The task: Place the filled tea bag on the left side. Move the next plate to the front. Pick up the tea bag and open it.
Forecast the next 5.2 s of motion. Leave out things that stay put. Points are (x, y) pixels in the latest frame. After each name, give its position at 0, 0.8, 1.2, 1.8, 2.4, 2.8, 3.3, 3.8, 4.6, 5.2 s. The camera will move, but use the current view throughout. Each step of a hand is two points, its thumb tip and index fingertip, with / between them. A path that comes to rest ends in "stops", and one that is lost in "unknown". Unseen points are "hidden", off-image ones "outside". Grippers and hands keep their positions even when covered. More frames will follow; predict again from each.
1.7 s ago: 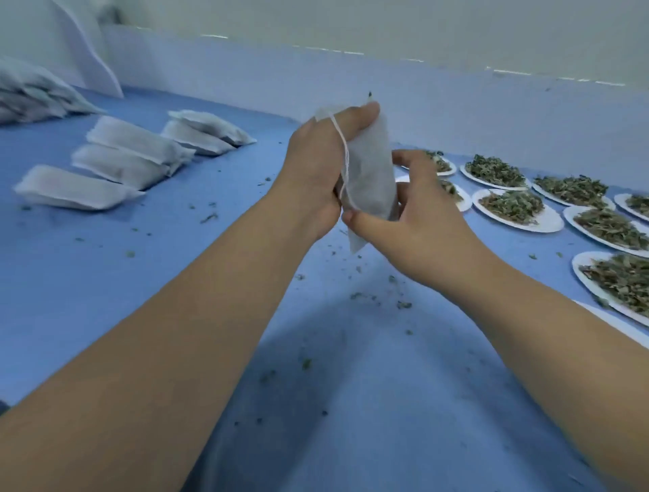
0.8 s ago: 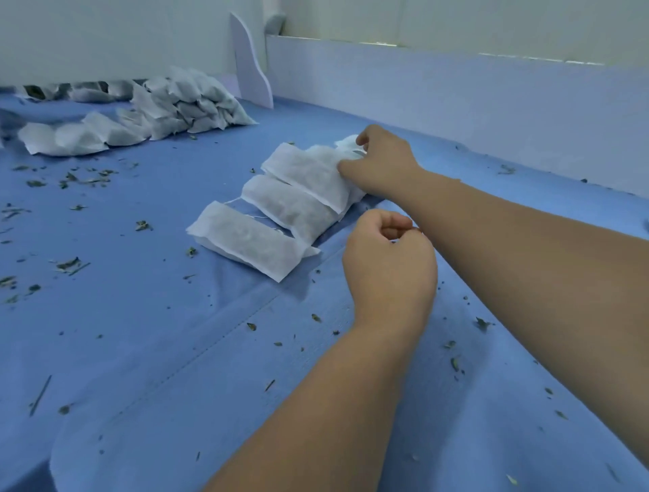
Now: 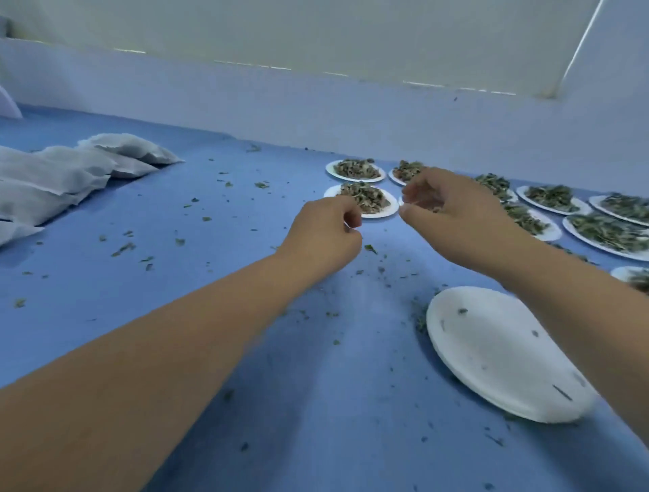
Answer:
white paper plate of herbs: (363, 201) (360, 202) (356, 199) (478, 277) (530, 351) stops
white drawstring tea bag: hidden hidden hidden hidden outside outside outside outside outside (589, 295)
dried green herbs: (363, 196) (361, 198) (357, 195) (476, 267) (520, 340) stops
left hand: (345, 230)/(358, 227) (325, 175)/(316, 178) (322, 188)/(319, 184) (394, 246)/(396, 240) (479, 277)/(482, 254) outside outside outside (550, 273)/(574, 175) (503, 305)/(500, 264)
right hand: (402, 204)/(400, 196) (401, 209)/(401, 212) (385, 212)/(391, 210) (534, 277)/(537, 260) (598, 322)/(596, 314) outside outside outside (600, 215)/(642, 192) (550, 283)/(535, 276)

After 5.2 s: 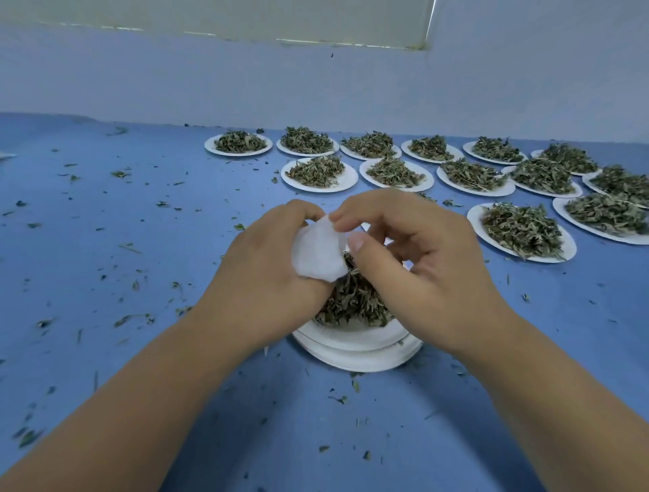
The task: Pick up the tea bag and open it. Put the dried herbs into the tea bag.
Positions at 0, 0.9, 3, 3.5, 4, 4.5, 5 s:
white drawstring tea bag: (320, 251) (313, 263) (212, 227) (199, 215) (221, 200) (248, 241) (285, 266)
dried green herbs: (354, 300) (354, 300) (354, 300) (354, 300) (354, 300) (354, 300) (352, 280)
right hand: (356, 237)/(339, 233) (334, 274)/(323, 270) (237, 253)/(305, 254) (242, 239)/(297, 254) (255, 231)/(282, 248) (323, 257)/(318, 227) (358, 271)/(348, 246)

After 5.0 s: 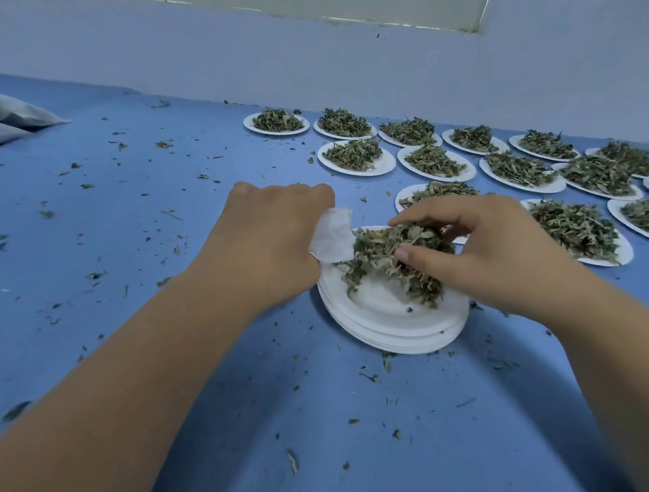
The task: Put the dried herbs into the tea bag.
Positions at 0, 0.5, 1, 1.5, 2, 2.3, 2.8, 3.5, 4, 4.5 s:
white drawstring tea bag: (333, 236) (357, 245) (367, 241) (356, 223) (355, 233) (356, 235) (367, 250) (371, 252) (375, 251) (387, 251)
dried green herbs: (393, 260) (410, 253) (408, 251) (427, 202) (419, 237) (413, 251) (423, 257) (415, 262) (416, 259) (421, 253)
left hand: (304, 244)/(318, 218) (328, 254)/(345, 228) (344, 253)/(346, 236) (376, 237)/(363, 212) (374, 247)/(357, 222) (372, 255)/(370, 231) (371, 264)/(386, 223) (378, 264)/(395, 233) (378, 266)/(416, 189) (370, 254)/(440, 162)
right hand: (400, 252)/(391, 226) (393, 239)/(387, 214) (384, 231)/(397, 220) (420, 198)/(437, 188) (400, 233)/(403, 217) (395, 248)/(393, 230) (413, 243)/(400, 225) (416, 255)/(384, 239) (393, 258)/(400, 245) (402, 246)/(410, 225)

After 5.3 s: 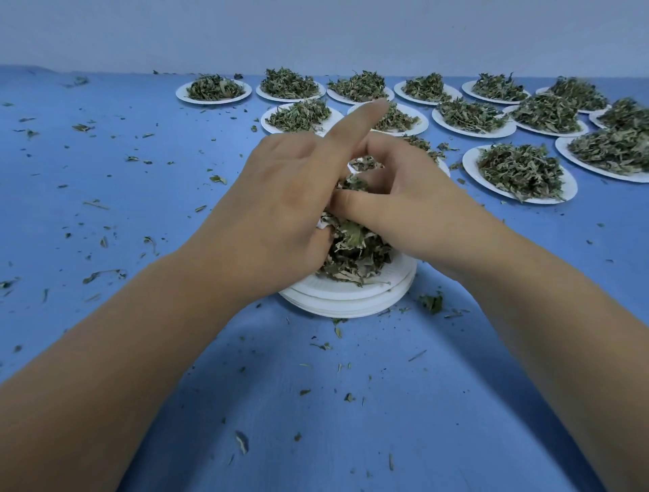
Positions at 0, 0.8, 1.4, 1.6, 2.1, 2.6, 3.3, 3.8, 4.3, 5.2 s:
white drawstring tea bag: (327, 213) (320, 176) (318, 183) (297, 186) (291, 190) (304, 194) (289, 189) (310, 194) (296, 205) (268, 178)
dried green herbs: (351, 208) (330, 202) (323, 196) (331, 228) (322, 216) (322, 225) (335, 249) stops
left hand: (316, 222)/(374, 104) (301, 203)/(299, 182) (299, 196)/(295, 167) (286, 182)/(278, 157) (278, 180)/(273, 157) (300, 195)/(298, 165) (276, 173)/(266, 153) (300, 198)/(299, 165) (295, 189)/(292, 162) (291, 250)/(292, 126)
right hand: (323, 200)/(330, 168) (311, 195)/(326, 175) (308, 202)/(318, 162) (319, 169)/(328, 143) (328, 226)/(313, 198) (329, 199)/(329, 204) (316, 222)/(313, 196) (324, 203)/(312, 206) (323, 240)/(330, 249) (299, 199)/(278, 211)

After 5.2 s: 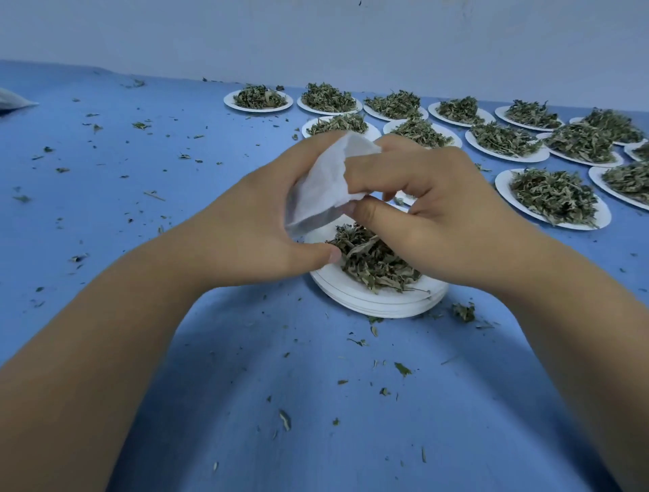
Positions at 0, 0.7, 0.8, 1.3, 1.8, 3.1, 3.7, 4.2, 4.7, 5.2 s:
white drawstring tea bag: (327, 183) (293, 161) (288, 160) (273, 164) (271, 171) (337, 200) (341, 206) (322, 202) (317, 206) (353, 203)
dried green herbs: (373, 259) (373, 259) (373, 259) (373, 259) (373, 259) (373, 259) (373, 259) (376, 251) (374, 232) (380, 218)
left hand: (340, 249)/(352, 138) (325, 192)/(323, 153) (323, 192)/(325, 154) (312, 186)/(316, 141) (302, 187)/(324, 163) (324, 222)/(313, 218) (327, 226)/(319, 226) (297, 218)/(294, 212) (279, 213)/(285, 201) (316, 215)/(319, 201)
right hand: (353, 203)/(333, 212) (343, 181)/(327, 149) (339, 183)/(321, 154) (351, 147)/(355, 128) (325, 171)/(311, 154) (444, 321)/(448, 299) (465, 268)/(448, 265) (391, 226)/(379, 222) (388, 219)/(375, 209) (376, 203)/(371, 182)

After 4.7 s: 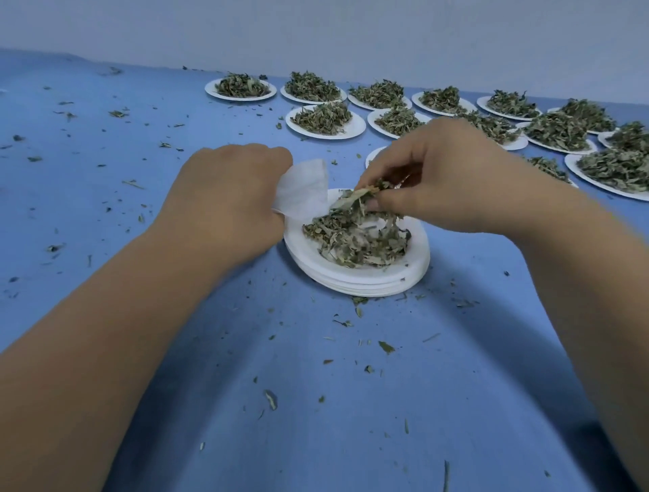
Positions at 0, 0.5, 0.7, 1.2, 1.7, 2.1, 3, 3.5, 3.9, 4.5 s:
white drawstring tea bag: (301, 191) (336, 187) (342, 185) (336, 187) (326, 184) (323, 178) (325, 179) (330, 171) (354, 165) (351, 174)
dried green herbs: (357, 215) (362, 201) (361, 202) (354, 206) (355, 227) (344, 219) (348, 199) (355, 178) (360, 161) (354, 235)
left hand: (263, 198)/(268, 186) (300, 201)/(302, 184) (319, 203)/(312, 187) (317, 200)/(316, 185) (315, 201)/(305, 186) (323, 198)/(297, 193) (338, 195)/(312, 193) (380, 203)/(336, 126) (339, 175)/(335, 169) (331, 173)/(335, 176)
right hand: (371, 202)/(358, 192) (359, 186)/(353, 164) (363, 199)/(372, 179) (357, 191)/(366, 175) (362, 177)/(359, 162) (333, 197)/(335, 181) (343, 174)/(351, 172) (345, 174)/(367, 146) (349, 167)/(361, 154) (345, 186)/(359, 171)

